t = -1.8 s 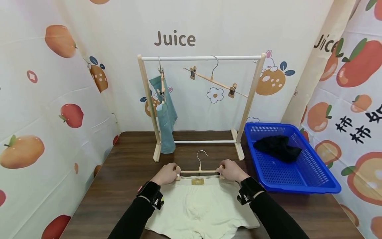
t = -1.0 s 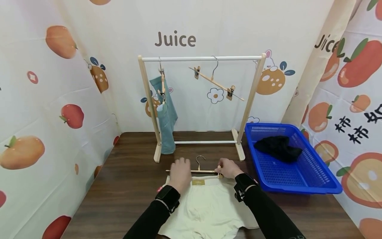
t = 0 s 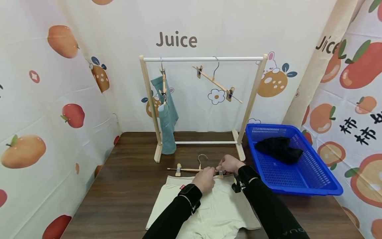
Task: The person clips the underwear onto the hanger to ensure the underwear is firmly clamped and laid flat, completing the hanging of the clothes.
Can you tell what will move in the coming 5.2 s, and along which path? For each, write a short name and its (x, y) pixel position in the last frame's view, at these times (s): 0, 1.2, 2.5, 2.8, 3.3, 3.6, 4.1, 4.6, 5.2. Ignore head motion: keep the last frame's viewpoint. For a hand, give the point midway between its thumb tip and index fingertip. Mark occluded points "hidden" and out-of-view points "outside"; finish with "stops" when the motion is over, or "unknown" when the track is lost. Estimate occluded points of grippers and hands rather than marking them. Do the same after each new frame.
cream boxer shorts: (206, 209) (205, 209) (205, 210) (205, 210) (203, 209) (203, 209) (200, 208) (198, 208) (196, 211)
left hand: (213, 181) (214, 181) (215, 181) (214, 180) (196, 182) (183, 180) (172, 180) stops
right hand: (219, 171) (220, 171) (219, 172) (220, 173) (219, 172) (218, 171) (212, 169) (179, 172) (180, 169)

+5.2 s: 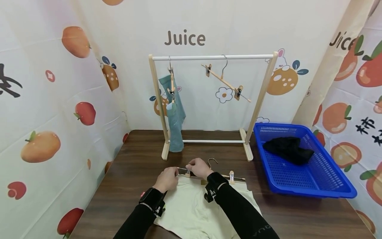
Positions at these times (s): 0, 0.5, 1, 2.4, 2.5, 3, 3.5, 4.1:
cream boxer shorts: (202, 209) (202, 209) (201, 209) (209, 209) (209, 209) (209, 209) (209, 203) (203, 166)
wooden clip hanger: (211, 175) (211, 173) (209, 175) (208, 175) (208, 175) (205, 178) (202, 170) (208, 136)
left hand: (176, 178) (175, 180) (171, 179) (193, 178) (193, 178) (193, 183) (191, 179) (197, 148)
right hand: (187, 167) (188, 166) (185, 169) (231, 178) (231, 178) (244, 168) (271, 180) (271, 181)

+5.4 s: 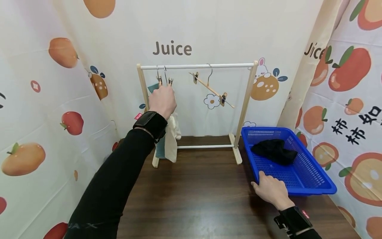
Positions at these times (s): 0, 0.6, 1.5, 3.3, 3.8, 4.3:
cream boxer shorts: (172, 136) (173, 126) (175, 132) (171, 123) stops
black boxer shorts: (273, 151) (273, 151) (273, 151) hidden (270, 156) (272, 173)
left hand: (170, 96) (167, 89) (167, 97) (261, 186) (262, 186) (266, 184)

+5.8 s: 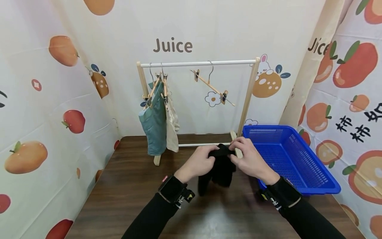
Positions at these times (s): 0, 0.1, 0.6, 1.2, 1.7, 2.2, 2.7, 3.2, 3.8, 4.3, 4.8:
black boxer shorts: (218, 167) (217, 173) (213, 177) (207, 181) (203, 178) (201, 161) (200, 192) (201, 199) (202, 200) (201, 194) (204, 189)
left hand: (218, 155) (214, 153) (187, 155) (172, 156) (165, 167) (160, 149) (167, 205) (178, 203) (182, 205) (199, 217) (197, 178)
right hand: (230, 154) (230, 154) (222, 164) (230, 169) (239, 162) (242, 150) (233, 204) (226, 204) (226, 203) (212, 189) (198, 217)

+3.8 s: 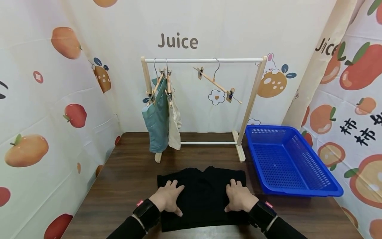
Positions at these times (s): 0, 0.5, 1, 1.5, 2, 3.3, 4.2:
black boxer shorts: (203, 198) (203, 192) (206, 188) (207, 190) (203, 192) (206, 194) (207, 199)
left hand: (184, 202) (200, 215) (199, 177) (203, 185) (192, 194) (183, 196) (189, 203)
right hand: (227, 202) (213, 187) (199, 215) (195, 226) (217, 202) (229, 197) (225, 204)

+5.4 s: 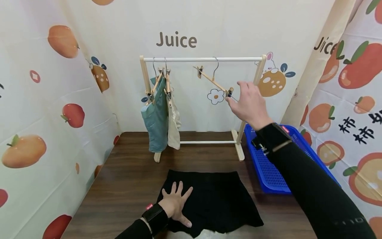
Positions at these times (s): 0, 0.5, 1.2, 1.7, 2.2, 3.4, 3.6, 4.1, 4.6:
black boxer shorts: (209, 200) (209, 200) (209, 200) (209, 200) (209, 200) (209, 200) (209, 200) (209, 200) (211, 208)
wooden clip hanger: (213, 82) (213, 81) (220, 104) (213, 164) (203, 176) (201, 175) stops
left hand: (192, 208) (192, 208) (192, 208) (182, 177) (182, 172) (181, 174) (182, 171) (186, 170) (217, 185)
right hand: (233, 91) (225, 92) (239, 116) (234, 172) (226, 178) (222, 177) (222, 171) stops

